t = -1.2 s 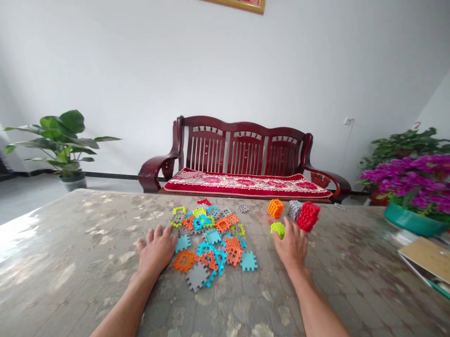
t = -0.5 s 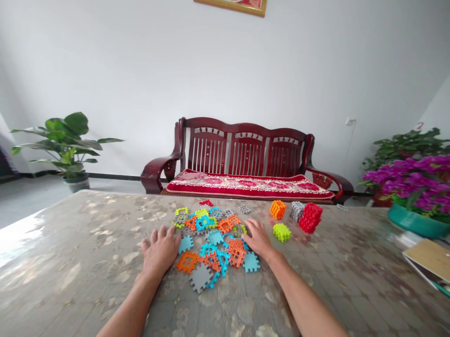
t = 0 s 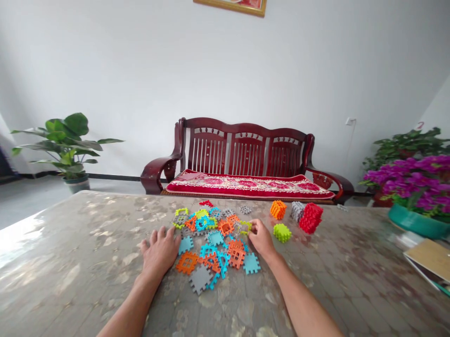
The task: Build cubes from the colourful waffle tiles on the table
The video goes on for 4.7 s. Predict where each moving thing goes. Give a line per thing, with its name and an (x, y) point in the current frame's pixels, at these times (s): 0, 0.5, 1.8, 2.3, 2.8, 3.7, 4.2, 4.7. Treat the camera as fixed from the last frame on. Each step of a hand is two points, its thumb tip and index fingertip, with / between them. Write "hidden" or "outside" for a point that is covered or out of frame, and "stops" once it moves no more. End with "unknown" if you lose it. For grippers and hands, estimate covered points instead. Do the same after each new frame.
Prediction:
lime green frame tile: (244, 227) (253, 232) (275, 222) (281, 229) hidden hidden hidden hidden
solid lime green tile: (202, 213) (202, 213) (202, 213) (202, 213) (202, 213) (202, 213) (214, 219) (217, 222)
solid grey tile: (201, 279) (201, 279) (201, 279) (201, 279) (201, 279) (201, 279) (202, 296) (205, 305)
solid light blue tile: (251, 263) (251, 263) (251, 263) (251, 263) (251, 263) (251, 263) (264, 280) (271, 292)
solid light blue tile: (186, 244) (186, 244) (186, 244) (186, 244) (186, 244) (186, 244) (197, 256) (199, 258)
orange frame tile: (187, 263) (187, 263) (187, 263) (187, 263) (187, 263) (187, 263) (192, 275) (193, 283)
orange window tile: (237, 256) (237, 256) (237, 256) (237, 256) (237, 256) (237, 256) (241, 269) (247, 278)
left hand: (177, 234)/(175, 229) (178, 234)/(175, 228) (177, 234)/(175, 228) (178, 234)/(175, 228) (178, 235)/(175, 228) (193, 213)/(190, 206) (213, 229)/(211, 221) (200, 215)/(196, 209)
right hand: (250, 232)/(248, 225) (262, 239)/(256, 226) (274, 228)/(281, 216) (283, 229)/(290, 218) (249, 240)/(245, 233) (252, 234)/(249, 226) (254, 232)/(251, 223) (257, 227)/(254, 225)

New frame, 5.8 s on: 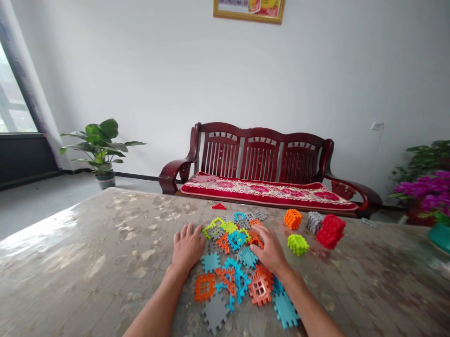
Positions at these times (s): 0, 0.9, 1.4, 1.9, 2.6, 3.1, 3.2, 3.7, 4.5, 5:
lime green frame tile: hidden (252, 230) (265, 242) (297, 230) (298, 239) hidden hidden hidden hidden hidden
lime green frame tile: (217, 224) (217, 224) (217, 224) (217, 224) (217, 224) (217, 224) (217, 224) (217, 224) (229, 243) (227, 244)
left hand: (202, 236)/(202, 226) (202, 234)/(202, 225) (202, 234)/(201, 225) (202, 233)/(202, 225) (202, 233)/(201, 225) (202, 234)/(201, 223) (202, 235)/(203, 221) (207, 236)/(207, 229) (220, 238)/(222, 231) (202, 233)/(200, 224)
right hand: (256, 244)/(251, 227) (258, 230)/(254, 222) (267, 250)/(265, 237) (296, 236)/(301, 228) (301, 242)/(309, 234) (289, 240)/(286, 231) (277, 242)/(272, 235) (270, 248)/(262, 244) (271, 246)/(263, 243) (268, 247)/(260, 244)

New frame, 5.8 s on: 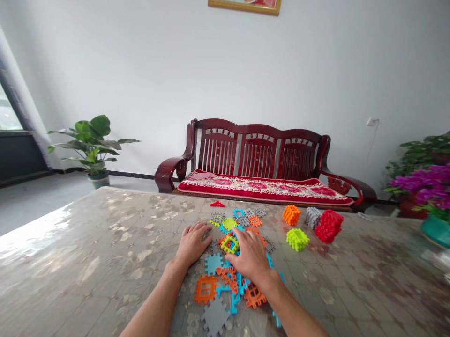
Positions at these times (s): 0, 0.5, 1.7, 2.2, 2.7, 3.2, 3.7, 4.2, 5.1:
lime green frame tile: (230, 244) (233, 235) (297, 233) hidden hidden hidden hidden hidden hidden
solid lime green tile: (229, 224) (229, 224) (229, 224) (229, 224) (225, 220) (256, 233) (285, 224) (297, 233) hidden
left hand: (209, 237)/(212, 228) (208, 237)/(212, 228) (208, 235)/(212, 228) (203, 233)/(208, 227) (202, 234)/(208, 228) (202, 234)/(207, 229) (202, 233)/(207, 228) (202, 233)/(207, 228) (198, 232)/(202, 221)
right hand: (230, 252)/(231, 229) (237, 244)/(238, 225) (301, 236)/(307, 227) (251, 230)/(246, 224) (226, 225)/(225, 218) (258, 237)/(255, 232) (283, 228)/(289, 220) (299, 233)/(310, 225) (216, 223)/(216, 208)

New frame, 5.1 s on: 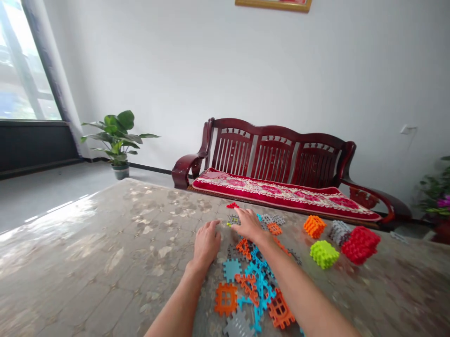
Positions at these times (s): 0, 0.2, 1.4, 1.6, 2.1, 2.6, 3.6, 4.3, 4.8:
lime green frame tile: (229, 224) (228, 225) (231, 226) (235, 223) (322, 236) (328, 247) hidden hidden hidden
solid light blue tile: (232, 269) (232, 269) (232, 269) (232, 269) (232, 269) (232, 269) (210, 260) (200, 236) (200, 236)
orange window tile: (280, 312) (280, 312) (280, 312) (280, 312) (280, 312) (280, 312) (257, 282) (242, 266) (242, 266)
left hand: (215, 233)/(219, 222) (213, 233)/(216, 222) (215, 235)/(218, 225) (214, 234)/(218, 225) (215, 234)/(218, 226) (214, 234)/(217, 226) (235, 316)/(237, 272) (232, 225)/(231, 215) unknown
right hand: (234, 227)/(234, 211) (230, 225)/(230, 214) (233, 230)/(232, 221) (238, 228)/(238, 211) (321, 239)/(330, 224) (318, 259)/(315, 242) (261, 288)/(253, 265) (263, 222)/(263, 214) (263, 232)/(260, 224)

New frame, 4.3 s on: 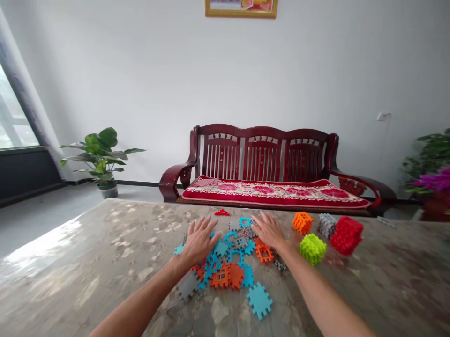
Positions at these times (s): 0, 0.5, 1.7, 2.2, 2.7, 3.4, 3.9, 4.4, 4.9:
red triangular tile: (222, 213) hidden (233, 225) stops
right hand: (252, 226)/(252, 217) (252, 236)/(250, 228) (274, 258)/(268, 248) (284, 251)/(275, 247) (286, 247)/(275, 247) (285, 248)/(275, 251) (284, 248)/(274, 249) (280, 252)/(273, 252) (278, 257)/(269, 256)

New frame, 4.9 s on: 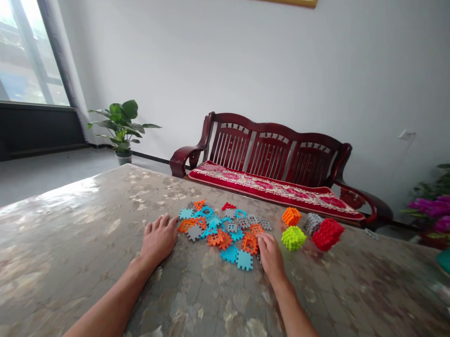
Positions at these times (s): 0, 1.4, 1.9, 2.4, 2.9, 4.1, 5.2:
stack of lime green tiles: (293, 239) (293, 239) (293, 239) (293, 239) (293, 239) (301, 232) (301, 232)
right hand: (261, 237)/(254, 236) (238, 242)/(240, 230) (236, 236)/(239, 224) (274, 252)/(281, 242) (287, 251)/(294, 248) (298, 237)/(317, 232) (276, 251)/(274, 240)

